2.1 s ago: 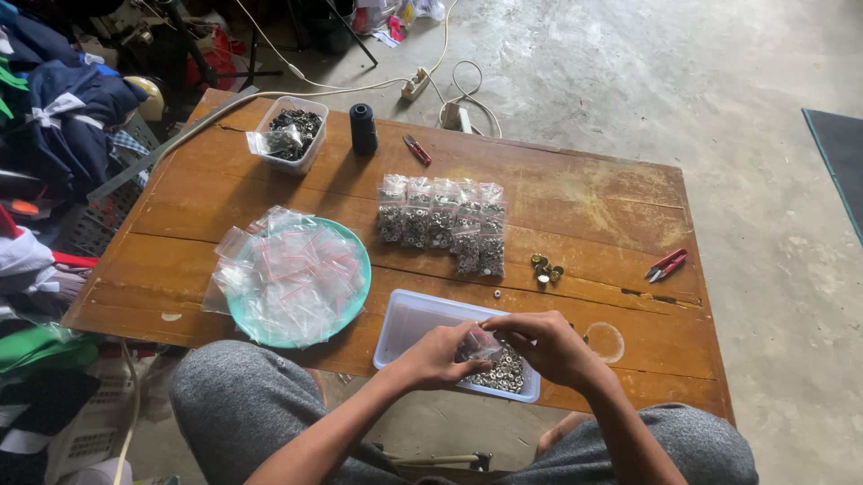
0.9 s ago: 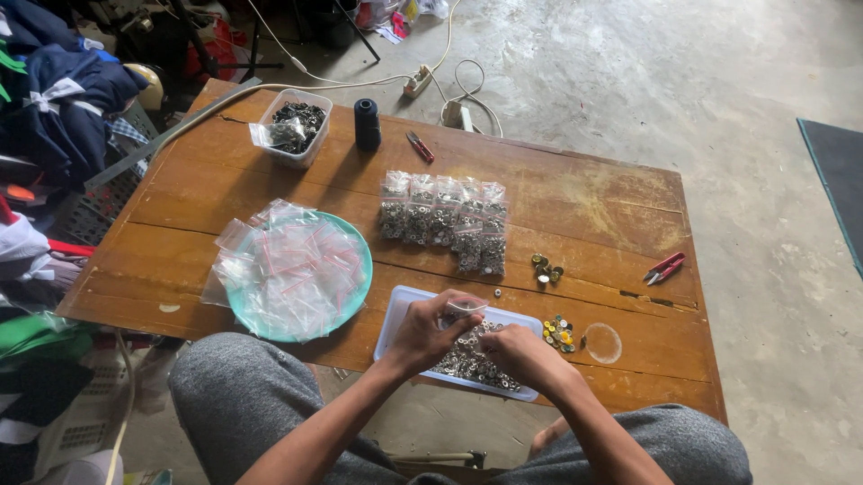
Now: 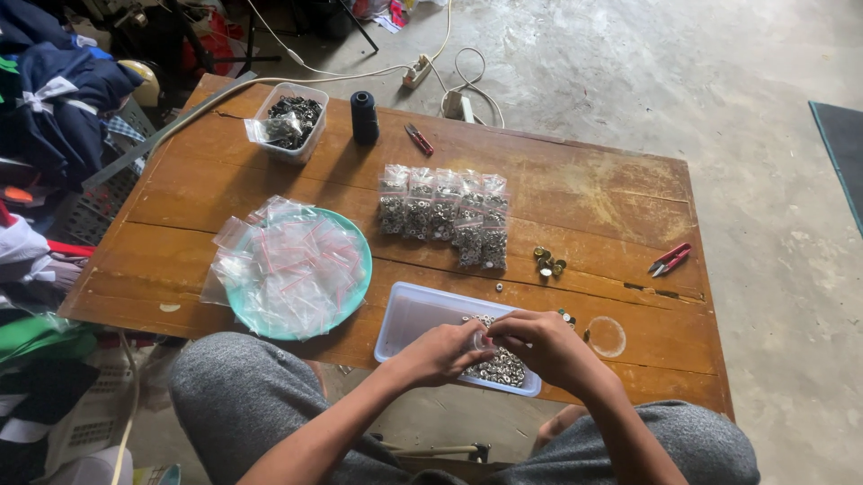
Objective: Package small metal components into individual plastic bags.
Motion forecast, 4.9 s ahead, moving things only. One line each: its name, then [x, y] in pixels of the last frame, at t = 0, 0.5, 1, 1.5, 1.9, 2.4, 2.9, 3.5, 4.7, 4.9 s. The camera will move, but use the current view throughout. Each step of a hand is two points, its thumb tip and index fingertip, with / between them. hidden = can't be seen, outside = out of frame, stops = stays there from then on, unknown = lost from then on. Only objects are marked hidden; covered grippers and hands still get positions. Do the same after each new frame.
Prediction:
clear zip bag of metal parts: [477, 342] [481, 340] [480, 346] [480, 343] [468, 328] [462, 324] [464, 331] [466, 329] [477, 342] [478, 342]
left hand: [491, 354]/[486, 341] [494, 356]/[486, 341] [496, 371]/[488, 346] [486, 366]/[495, 335] [488, 341]/[483, 316] [483, 335]/[476, 327] [487, 343]/[482, 333] [489, 345]/[480, 331] [494, 355]/[481, 344] [496, 356]/[482, 347]
right hand: [498, 341]/[484, 337] [490, 341]/[494, 337] [495, 343]/[488, 339] [496, 334]/[494, 326] [498, 333]/[493, 325] [486, 372]/[491, 377] [492, 372]/[474, 335] [486, 353]/[496, 355] [503, 341]/[484, 326] [500, 335]/[482, 323]

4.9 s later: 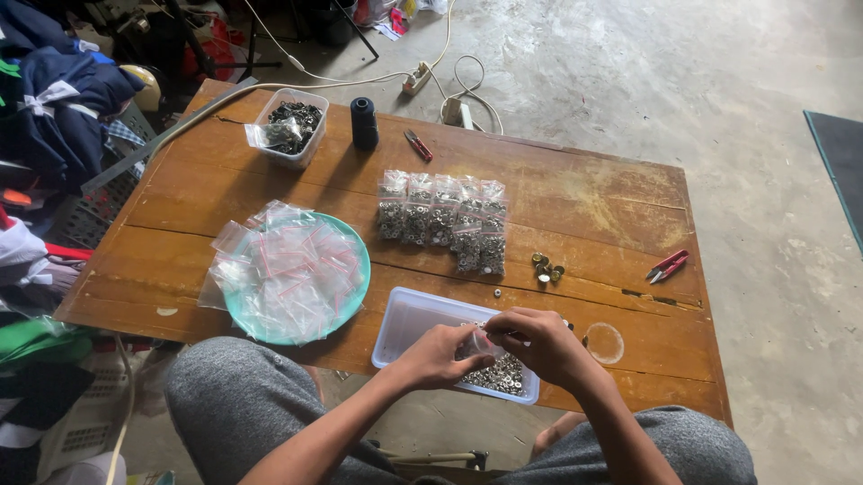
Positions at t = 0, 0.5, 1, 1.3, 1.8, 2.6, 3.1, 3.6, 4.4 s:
clear zip bag of metal parts: [477, 346] [476, 348] [470, 340] [469, 340] [467, 337] [467, 338] [469, 329] [459, 312] [464, 324]
left hand: [496, 360]/[482, 352] [486, 370]/[481, 355] [487, 365]/[488, 339] [482, 361]/[485, 342] [483, 353]/[481, 340] [480, 348]/[487, 342] [488, 342]/[488, 323] [488, 322]/[475, 306] [490, 338]/[476, 321]
right hand: [500, 339]/[482, 327] [503, 344]/[486, 328] [494, 346]/[482, 340] [495, 345]/[481, 339] [494, 339]/[480, 333] [486, 349]/[470, 330] [499, 329]/[487, 315] [459, 359]/[463, 350] [488, 367]/[493, 375]

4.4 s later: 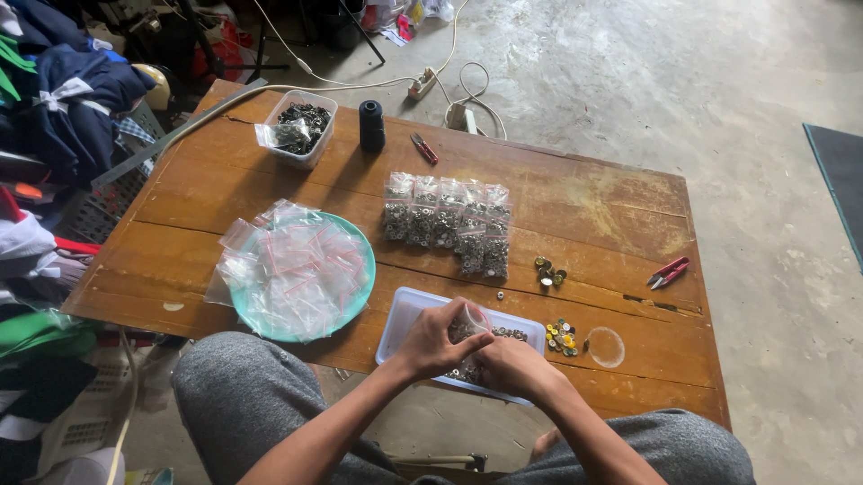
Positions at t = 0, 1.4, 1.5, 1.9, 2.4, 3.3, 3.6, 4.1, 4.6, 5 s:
clear zip bag of metal parts: [467, 325] [480, 347] [478, 347] [479, 346] [483, 348] [448, 312] [451, 309] [450, 312] [469, 334] [480, 349]
left hand: [493, 339]/[478, 322] [494, 361]/[478, 347] [493, 357]/[480, 345] [496, 359]/[480, 343] [492, 364]/[488, 345] [463, 306]/[465, 308] [470, 311]/[465, 309] [472, 317]/[462, 310] [484, 345]/[467, 328] [480, 366]/[470, 343]
right hand: [488, 369]/[493, 377] [498, 348]/[485, 332] [500, 346]/[486, 332] [502, 346]/[490, 330] [498, 345]/[495, 335] [458, 372]/[464, 373] [481, 368]/[482, 370] [487, 381]/[487, 369] [491, 355]/[500, 364] [499, 348]/[489, 337]

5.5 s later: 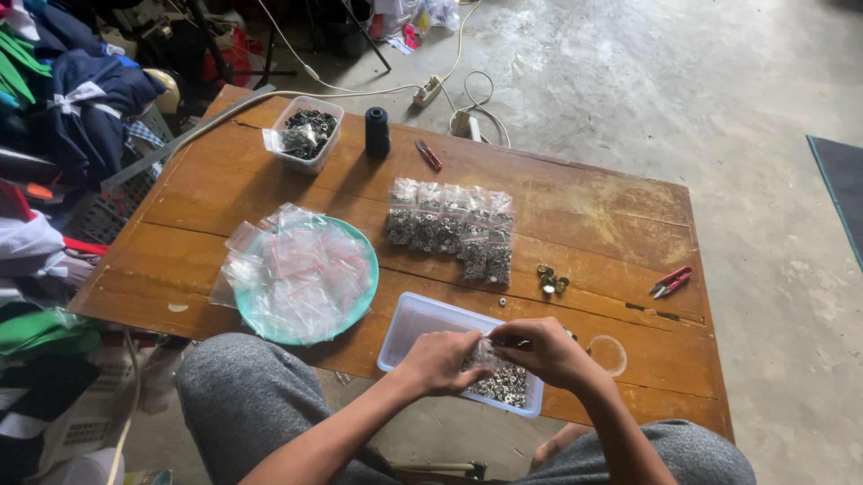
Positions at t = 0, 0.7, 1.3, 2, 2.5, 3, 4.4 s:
clear zip bag of metal parts: [481, 356] [481, 351] [487, 351] [487, 352] [487, 353] [465, 323] [456, 292]
left hand: [489, 370]/[472, 352] [495, 362]/[480, 345] [492, 365]/[488, 346] [488, 364]/[486, 345] [495, 369]/[497, 355] [486, 337]/[483, 320] [478, 304]/[469, 284]
right hand: [499, 355]/[487, 341] [500, 346]/[488, 333] [506, 341]/[492, 329] [507, 340]/[492, 333] [512, 335]/[499, 327] [488, 365]/[478, 364] [499, 357]/[493, 358]

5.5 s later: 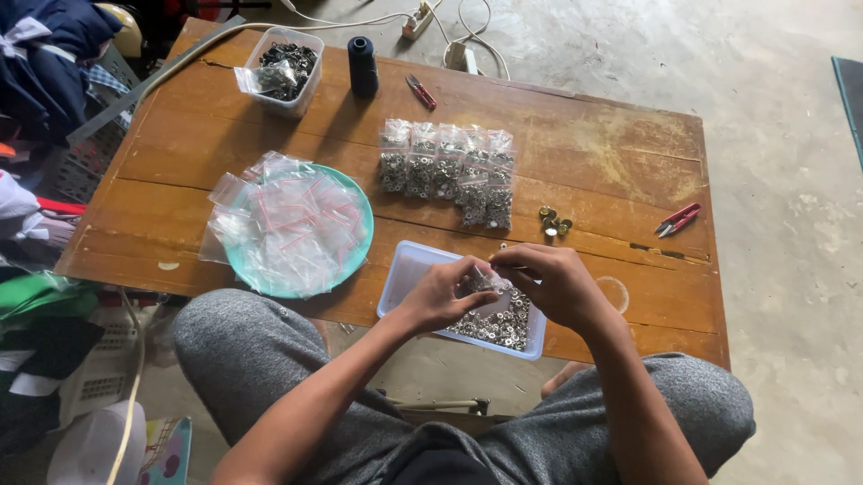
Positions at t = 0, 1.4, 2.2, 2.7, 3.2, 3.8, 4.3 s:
clear zip bag of metal parts: [484, 283] [470, 275] [470, 277] [470, 276] [455, 220] [450, 212] [450, 212]
left hand: [498, 299]/[493, 278] [489, 289]/[482, 276] [486, 293]/[483, 280] [486, 294]/[485, 267] [420, 226]/[416, 204] [353, 243]/[348, 231] [301, 221]/[259, 179]
right hand: [507, 275]/[490, 261] [494, 285]/[478, 269] [490, 280]/[474, 265] [485, 269]/[478, 264] [452, 205]/[446, 203] [490, 261]/[472, 249] [489, 327]/[482, 312]

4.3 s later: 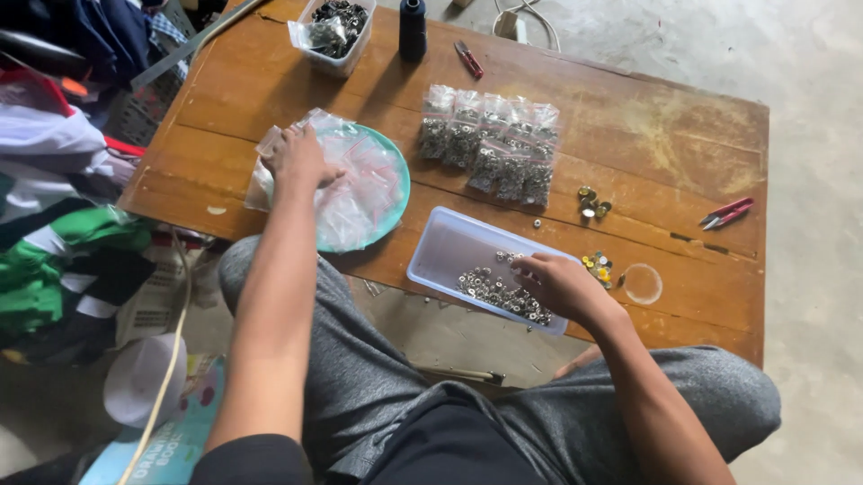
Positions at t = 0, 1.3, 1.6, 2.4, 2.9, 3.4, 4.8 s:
empty clear zip bag: hidden [506, 234] [522, 235] [524, 275] [526, 275] [522, 276] [540, 281]
left hand: [344, 170]/[307, 127] [519, 220]/[512, 227] [516, 223]/[506, 213] [521, 279]/[526, 275] [535, 298]/[519, 267] [530, 300]/[537, 252] [535, 295]/[540, 270]
right hand: [520, 281]/[514, 267] [513, 266]/[512, 267] [550, 247]/[546, 244] [531, 270]/[534, 277] [538, 269]/[541, 278] [533, 273]/[535, 283] [535, 289]/[522, 290]

